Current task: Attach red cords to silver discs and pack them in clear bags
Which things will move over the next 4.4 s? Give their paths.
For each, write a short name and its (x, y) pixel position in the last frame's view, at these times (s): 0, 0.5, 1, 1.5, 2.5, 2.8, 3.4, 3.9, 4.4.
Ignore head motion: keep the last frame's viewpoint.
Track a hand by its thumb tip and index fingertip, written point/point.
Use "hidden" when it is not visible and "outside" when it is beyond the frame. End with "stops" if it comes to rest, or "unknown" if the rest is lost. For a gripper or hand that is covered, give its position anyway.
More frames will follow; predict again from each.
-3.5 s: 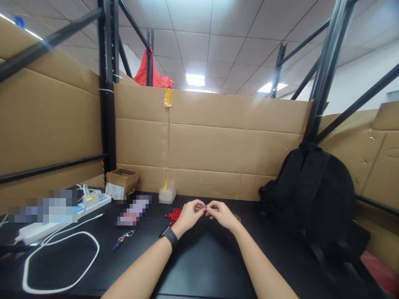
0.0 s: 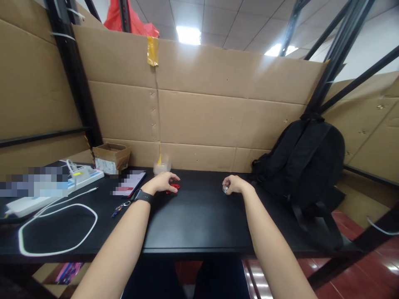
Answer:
stack of silver discs: (226, 189) (226, 187) (220, 186) (196, 183) (216, 183) (229, 183) (233, 183) stops
pile of red cords: (175, 188) (161, 184) stops
left hand: (176, 192)/(179, 181) (183, 189)/(185, 180) (202, 184)/(203, 180) (200, 179)/(201, 180) (202, 198)/(207, 193) (201, 200)/(207, 195) (195, 199)/(207, 197) (199, 201)/(207, 198) (195, 184)/(195, 180)
right hand: (229, 195)/(224, 188) (229, 196)/(226, 187) (225, 195)/(221, 186) (200, 192)/(194, 182) (220, 191)/(213, 185) (234, 190)/(227, 184) (239, 190)/(231, 183) (237, 191)/(227, 179) (207, 187)/(208, 181)

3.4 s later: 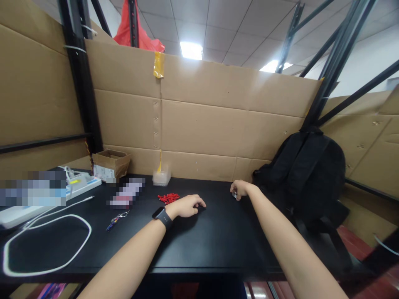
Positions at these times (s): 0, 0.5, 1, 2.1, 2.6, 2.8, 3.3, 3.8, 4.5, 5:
silver disc: hidden hidden hidden hidden hidden hidden (234, 193) (235, 196) (213, 202) (213, 195)
red cord: hidden hidden hidden hidden hidden hidden hidden (172, 193) (194, 197) (197, 195)
left hand: (195, 211)/(207, 208) (199, 213)/(207, 209) (196, 194)/(195, 190) (196, 203)/(198, 197) (172, 187)/(175, 185) (172, 192)/(173, 190) (169, 202)/(171, 196) (171, 195)/(172, 196) (194, 199)/(196, 199) (197, 195)/(198, 196)
right hand: (240, 201)/(232, 194) (238, 202)/(228, 189) (207, 198)/(208, 191) (213, 203)/(209, 196) (230, 194)/(230, 188) (233, 196)/(232, 190) (235, 197)/(234, 191) (236, 199)/(235, 192) (213, 206)/(212, 199) (214, 201)/(208, 191)

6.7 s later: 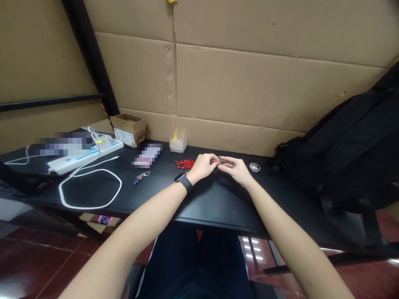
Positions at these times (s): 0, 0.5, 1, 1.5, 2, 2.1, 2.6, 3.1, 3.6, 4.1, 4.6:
left hand: (217, 163)/(220, 163) (218, 166)/(220, 167) (221, 164)/(220, 164) (221, 161)/(220, 160) (222, 164)/(221, 162) (218, 163)/(219, 157) (222, 171)/(225, 166) (221, 171)/(223, 167) (215, 173)/(221, 162) (187, 161)/(190, 159) (188, 162)/(189, 163)
right hand: (220, 168)/(218, 158) (218, 171)/(218, 157) (220, 163)/(216, 166) (223, 164)/(223, 162) (223, 162)/(223, 165) (223, 162)/(223, 165) (224, 164)/(223, 166) (228, 162)/(227, 164) (227, 163)/(226, 165) (250, 166)/(251, 161) (253, 169)/(253, 166)

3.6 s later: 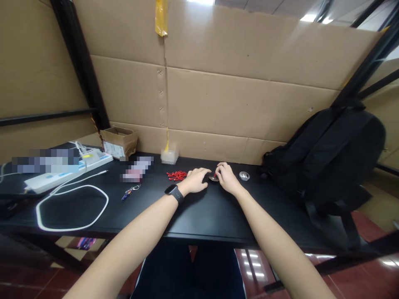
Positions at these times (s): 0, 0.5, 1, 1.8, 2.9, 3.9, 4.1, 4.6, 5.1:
silver disc: hidden hidden (242, 175) (245, 172) (212, 168) (212, 171) (211, 175) (212, 175) (223, 175)
red cord: hidden hidden hidden (192, 162) (209, 168) (211, 170) (213, 173) (216, 173) (225, 172)
left hand: (206, 183)/(212, 172) (178, 172)/(182, 170) (179, 173)/(180, 174) (193, 163)/(193, 163) (209, 169)/(210, 171) (211, 172)/(211, 173) (206, 167)/(209, 168) (214, 179)/(216, 174) (183, 165)/(183, 167)
right hand: (218, 173)/(216, 175) (239, 174)/(240, 169) (243, 178)/(243, 174) (244, 174)/(245, 169) (212, 175)/(213, 166) (213, 172)/(212, 173) (215, 174)/(214, 176) (220, 171)/(218, 173) (227, 171)/(226, 174)

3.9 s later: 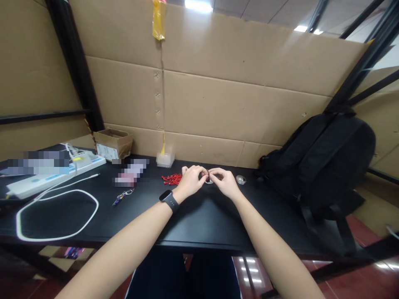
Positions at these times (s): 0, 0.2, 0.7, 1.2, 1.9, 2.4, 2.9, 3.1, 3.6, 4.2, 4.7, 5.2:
silver disc: (208, 175) (207, 179) (209, 179) (219, 178) stops
red cord: (208, 174) (209, 176) (212, 177) (222, 176) stops
silver disc: hidden hidden hidden hidden (239, 178) (239, 178) (212, 170) (208, 172) (207, 174) (207, 173) (206, 175) (207, 185)
red cord: hidden hidden hidden hidden hidden (192, 175) (204, 173) (206, 173) (205, 174) (206, 172) (207, 175) (207, 180)
left hand: (207, 176)/(207, 177) (202, 170)/(205, 172) (211, 183)/(212, 178) (179, 169)/(179, 170) (180, 174)/(179, 175) (192, 176)/(192, 176) (204, 173)/(205, 174) (206, 173)/(207, 175) (205, 174)/(206, 176) (204, 173)/(205, 174) (202, 173)/(206, 171) (208, 180)/(207, 182)
right hand: (210, 176)/(208, 176) (211, 178)/(210, 180) (217, 174)/(215, 176) (223, 174)/(222, 177) (237, 182)/(238, 174) (240, 183)/(240, 175) (212, 177)/(212, 163) (207, 181)/(206, 167) (206, 182)/(206, 169) (211, 172)/(208, 173) (208, 176)/(207, 180) (208, 179)/(209, 183)

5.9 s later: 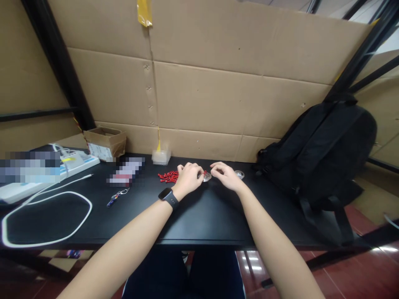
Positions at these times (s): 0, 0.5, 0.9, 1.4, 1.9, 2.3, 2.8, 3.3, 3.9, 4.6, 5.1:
silver disc: hidden hidden (236, 174) (237, 174) (219, 164) (206, 170) stops
red cord: hidden hidden hidden hidden (196, 167) (202, 173) (199, 177) (203, 173) (201, 169) stops
left hand: (203, 174)/(203, 177) (194, 165)/(196, 166) (176, 173)/(177, 171) (178, 175)/(177, 177) (197, 165)/(197, 166) (203, 176)/(203, 172) (200, 182)/(197, 180) (204, 175)/(203, 174) (203, 172)/(200, 168) stops
right hand: (212, 171)/(212, 175) (235, 172)/(234, 169) (236, 177)/(233, 171) (237, 177)/(234, 171) (219, 171)/(219, 162) (208, 177)/(207, 165) (207, 179)/(205, 167) (206, 180)/(206, 164) (204, 179)/(206, 163) (206, 177)/(205, 169) (204, 181)/(206, 168)

